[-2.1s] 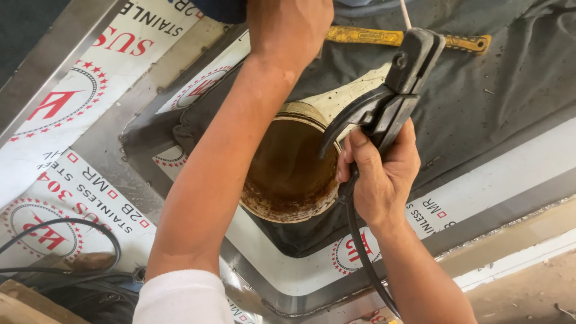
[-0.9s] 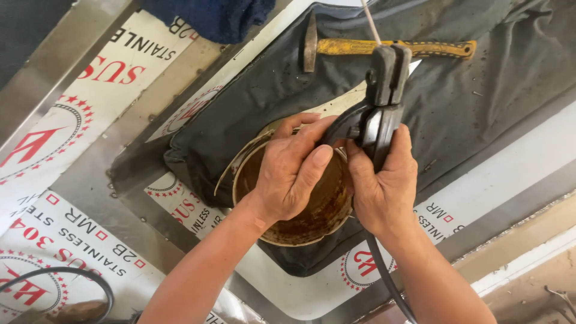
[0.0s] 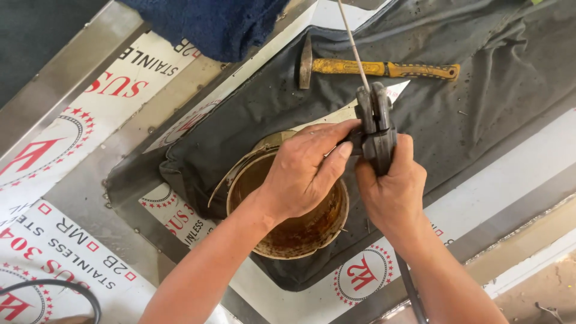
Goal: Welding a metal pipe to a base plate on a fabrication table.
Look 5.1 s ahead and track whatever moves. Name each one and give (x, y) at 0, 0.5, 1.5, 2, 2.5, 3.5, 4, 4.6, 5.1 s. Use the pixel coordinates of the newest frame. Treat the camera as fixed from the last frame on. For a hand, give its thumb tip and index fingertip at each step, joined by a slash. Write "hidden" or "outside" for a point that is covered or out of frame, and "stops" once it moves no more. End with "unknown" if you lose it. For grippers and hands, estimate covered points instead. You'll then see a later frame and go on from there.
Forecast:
black electrode holder with welding rod: (376, 131) (378, 126) (377, 124) (378, 125) (380, 125) (376, 123) (377, 121) (377, 126) (387, 113)
left hand: (346, 147)/(355, 123) (351, 142)/(356, 120) (353, 140)/(360, 115) (348, 145)/(355, 118) (353, 139)/(362, 114) (352, 138)/(359, 113) (351, 140)/(359, 112) (348, 145)/(354, 119) (356, 139)/(358, 113)
right hand: (365, 155)/(383, 146) (366, 151)/(382, 145) (365, 150)/(380, 144) (362, 150)/(380, 139) (365, 149)/(382, 143) (361, 147)/(377, 142) (360, 151)/(373, 139) (370, 152)/(386, 146) (377, 141)/(396, 139)

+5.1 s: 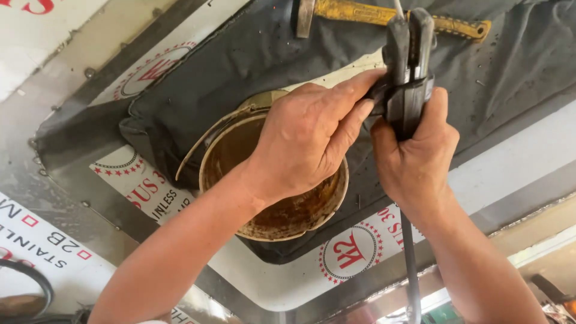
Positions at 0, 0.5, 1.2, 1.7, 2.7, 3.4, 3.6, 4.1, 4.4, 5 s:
black electrode holder with welding rod: (406, 83) (395, 91) (392, 90) (396, 86) (399, 88) (396, 83) (398, 88) (399, 87) (402, 91) (409, 84)
left hand: (370, 111)/(376, 79) (366, 109)/(376, 77) (364, 108)/(373, 78) (362, 113)/(376, 76) (365, 111)/(377, 77) (355, 109)/(366, 81) (367, 108)/(377, 77) (367, 111)/(376, 75) stops
right hand: (387, 117)/(409, 115) (377, 121)/(397, 116) (375, 120)/(395, 116) (376, 119)/(387, 104) (375, 119)/(390, 102) (371, 121)/(385, 100) (375, 119)/(387, 101) (373, 120)/(389, 103) (377, 124)/(387, 102) (383, 119)/(401, 109)

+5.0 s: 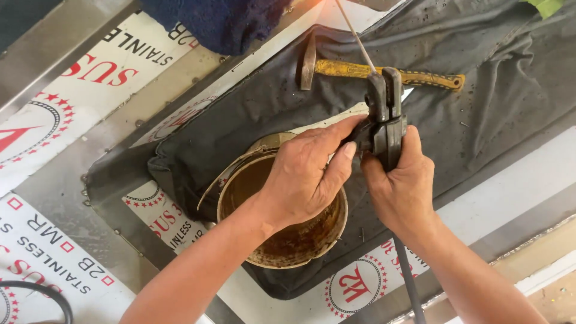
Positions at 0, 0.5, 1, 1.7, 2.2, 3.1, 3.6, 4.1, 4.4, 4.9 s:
black electrode holder with welding rod: (385, 121) (386, 119) (384, 123) (382, 125) (385, 126) (378, 123) (378, 121) (374, 118) stops
left hand: (352, 148)/(359, 115) (351, 145)/(360, 113) (352, 148)/(360, 116) (348, 151)/(357, 119) (340, 153)/(350, 130) (347, 149)/(355, 116) (339, 151)/(345, 128) (342, 146)/(349, 116) (335, 152)/(345, 129) (341, 146)/(346, 115)
right hand: (368, 150)/(383, 141) (367, 148)/(382, 138) (366, 151)/(381, 144) (364, 154)/(377, 143) (368, 156)/(378, 137) (360, 151)/(373, 140) (363, 153)/(361, 136) (357, 148)/(368, 136) stops

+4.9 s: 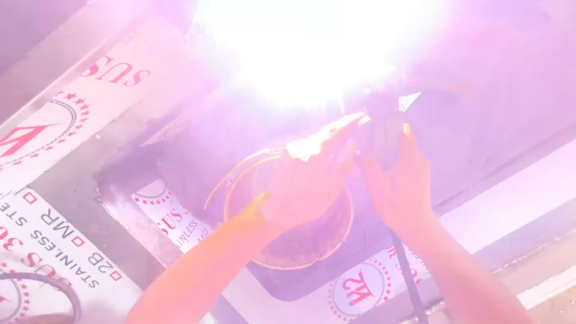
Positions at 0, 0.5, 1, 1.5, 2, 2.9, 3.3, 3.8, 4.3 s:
black electrode holder with welding rod: (384, 119) (383, 117) (385, 115) (385, 116) (384, 117) (380, 112) (376, 114) (376, 119) (370, 117)
left hand: (351, 147)/(358, 117) (351, 144)/(360, 110) (353, 144)/(362, 111) (345, 153)/(352, 128) (344, 151)/(353, 121) (341, 156)/(345, 126) (346, 143)/(351, 112) (344, 149)/(351, 123) (339, 146)/(346, 118)
right hand: (370, 152)/(376, 134) (364, 147)/(376, 136) (365, 145)/(376, 134) (367, 149)/(373, 128) (367, 151)/(375, 130) (366, 149)/(370, 126) (358, 143)/(368, 131) (362, 153)/(366, 133) (353, 147)/(367, 137)

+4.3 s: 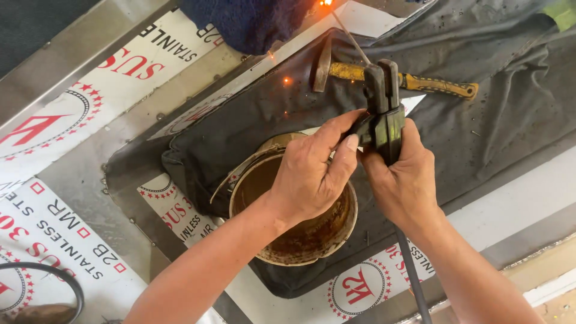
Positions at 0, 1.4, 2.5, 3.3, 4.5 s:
left hand: (353, 139)/(362, 112) (352, 150)/(354, 121) (351, 142)/(356, 118) (352, 141)/(357, 114) (349, 141)/(355, 112)
right hand: (365, 143)/(379, 133) (370, 147)/(374, 129) (366, 146)/(373, 130) (363, 145)/(370, 129) (362, 141)/(368, 123)

